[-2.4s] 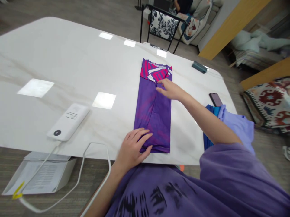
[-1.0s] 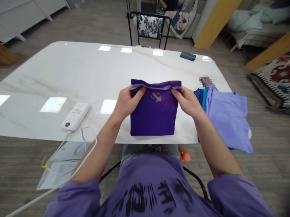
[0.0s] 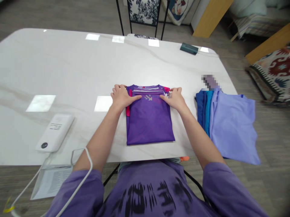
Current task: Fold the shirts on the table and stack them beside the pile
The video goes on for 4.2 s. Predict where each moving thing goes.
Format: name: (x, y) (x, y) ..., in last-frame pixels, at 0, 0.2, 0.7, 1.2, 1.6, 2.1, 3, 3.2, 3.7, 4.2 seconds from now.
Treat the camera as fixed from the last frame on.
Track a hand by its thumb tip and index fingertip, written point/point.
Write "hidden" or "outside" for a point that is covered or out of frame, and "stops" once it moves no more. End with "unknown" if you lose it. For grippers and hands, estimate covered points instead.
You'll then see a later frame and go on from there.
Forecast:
purple jersey with pink striped sleeve: (150, 116) (150, 116) (150, 115) (149, 113) (150, 112) (149, 113) (185, 120) outside (239, 128) (235, 126)
left hand: (140, 97)/(127, 87) (135, 94)/(132, 89) (134, 89)/(133, 90) (132, 84)/(133, 82) (135, 78)/(135, 78) (142, 99)/(143, 92) (176, 116)/(154, 81) outside (228, 114)/(227, 99) (220, 112)/(205, 103)
right hand: (161, 96)/(170, 91) (164, 95)/(164, 91) (163, 88)/(164, 89) (159, 84)/(161, 85) (159, 87)/(160, 86) (158, 94)/(158, 89) (229, 124)/(221, 112) outside (257, 124)/(262, 113) (255, 130)/(244, 131)

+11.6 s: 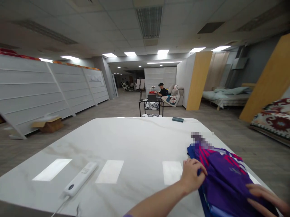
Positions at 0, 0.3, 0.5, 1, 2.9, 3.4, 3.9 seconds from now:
purple jersey with pink striped sleeve: (227, 180) (235, 196) (226, 191) (225, 197) (154, 148) (142, 147) (150, 174)
left hand: (206, 177)/(207, 175) (202, 169)/(200, 162) (212, 174)/(210, 172) (214, 172)/(210, 184) (112, 123)/(110, 121) unknown

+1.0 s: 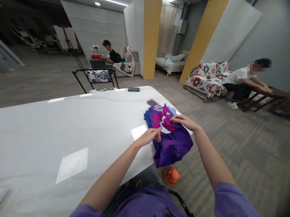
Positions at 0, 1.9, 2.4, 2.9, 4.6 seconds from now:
purple jersey with pink striped sleeve: (169, 136) (60, 164) (41, 165) (105, 150) (90, 144)

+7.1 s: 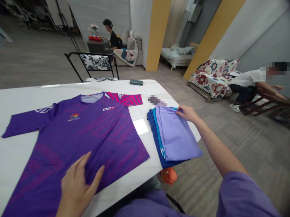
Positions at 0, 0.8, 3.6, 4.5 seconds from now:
lavender printed T-shirt: (178, 134) (179, 137) hidden outside
left hand: (102, 169)/(92, 151) (162, 109)/(160, 111) unknown
right hand: (176, 113)/(177, 113) (187, 126)/(186, 125) unknown

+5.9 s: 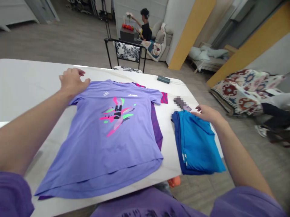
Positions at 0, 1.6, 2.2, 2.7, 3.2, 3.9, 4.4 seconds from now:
blue PEAK T-shirt: (199, 142) (277, 140) hidden hidden hidden hidden hidden
left hand: (91, 81)/(85, 76) (257, 83)/(272, 67) unknown
right hand: (190, 112)/(194, 110) outside unknown

